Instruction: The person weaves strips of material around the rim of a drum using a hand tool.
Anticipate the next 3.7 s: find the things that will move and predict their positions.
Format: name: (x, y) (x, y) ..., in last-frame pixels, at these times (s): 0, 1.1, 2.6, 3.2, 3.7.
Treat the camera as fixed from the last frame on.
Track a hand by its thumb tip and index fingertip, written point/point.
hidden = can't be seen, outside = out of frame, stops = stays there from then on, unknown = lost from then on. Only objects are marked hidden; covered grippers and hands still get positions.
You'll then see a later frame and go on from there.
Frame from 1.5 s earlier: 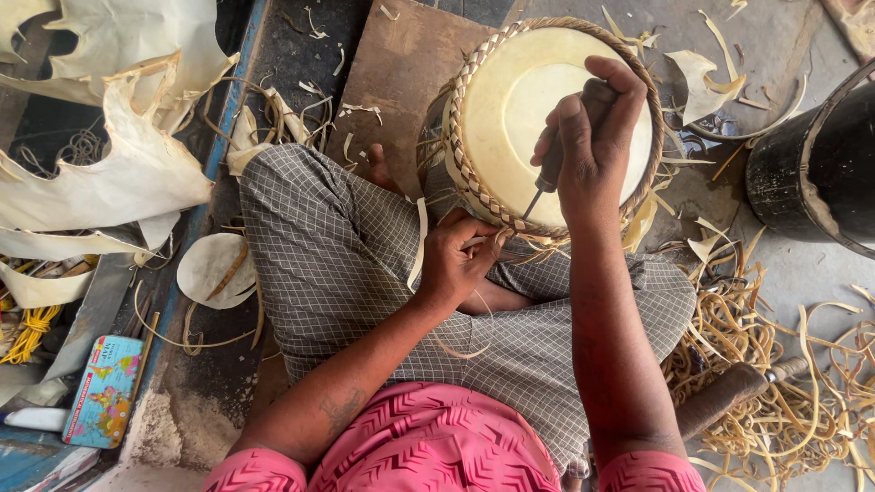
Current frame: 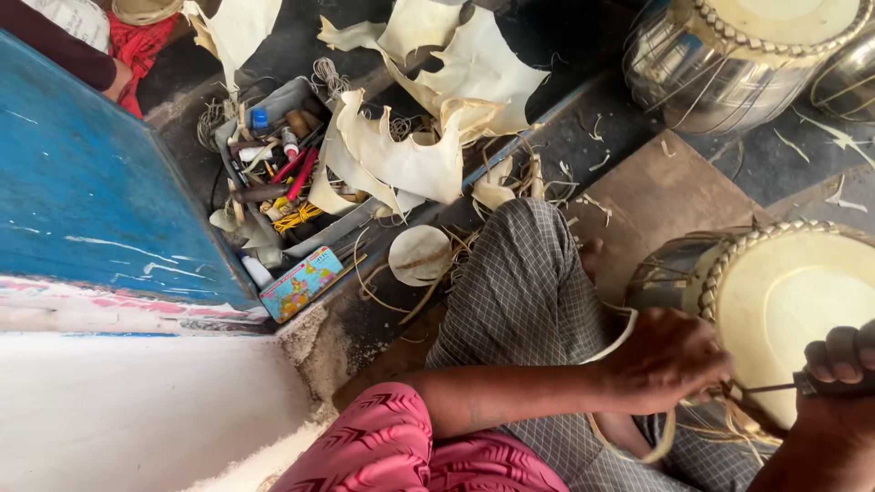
awl with dark handle: (812, 384) hidden (686, 485) stops
pale hide lacing strip: (626, 331) hidden (686, 434) (753, 416) (673, 426)
left hand: (726, 379)/(740, 376) (688, 413)/(721, 407) (642, 486)/(650, 478) (638, 488)/(643, 487) (637, 457)/(646, 456)
right hand: outside/(868, 380) outside/(562, 454) (814, 450)/(786, 435) (718, 417)/(739, 413) (747, 430)/(759, 411)

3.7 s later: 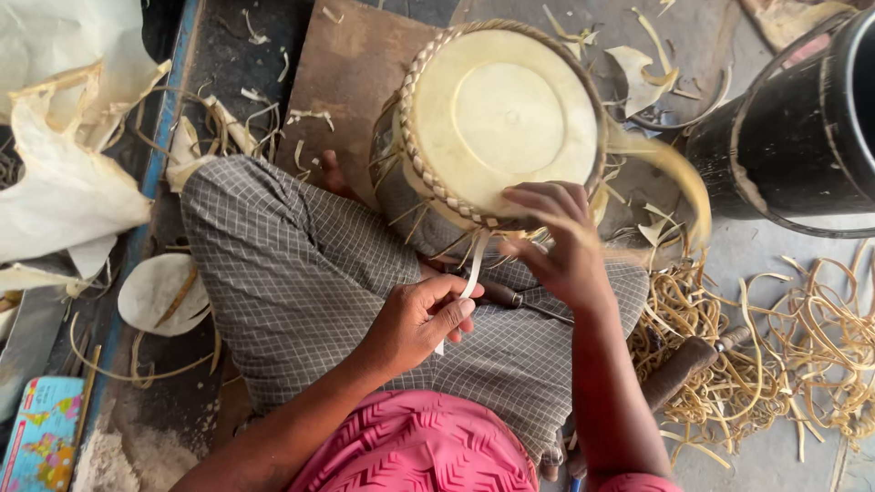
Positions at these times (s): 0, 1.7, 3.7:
pale hide lacing strip: (477, 260) (509, 193) (533, 194)
left hand: (470, 304)/(479, 295) (479, 246)/(479, 259) (497, 228)/(505, 212)
right hand: (514, 226)/(517, 201) (602, 99)/(603, 96) unknown

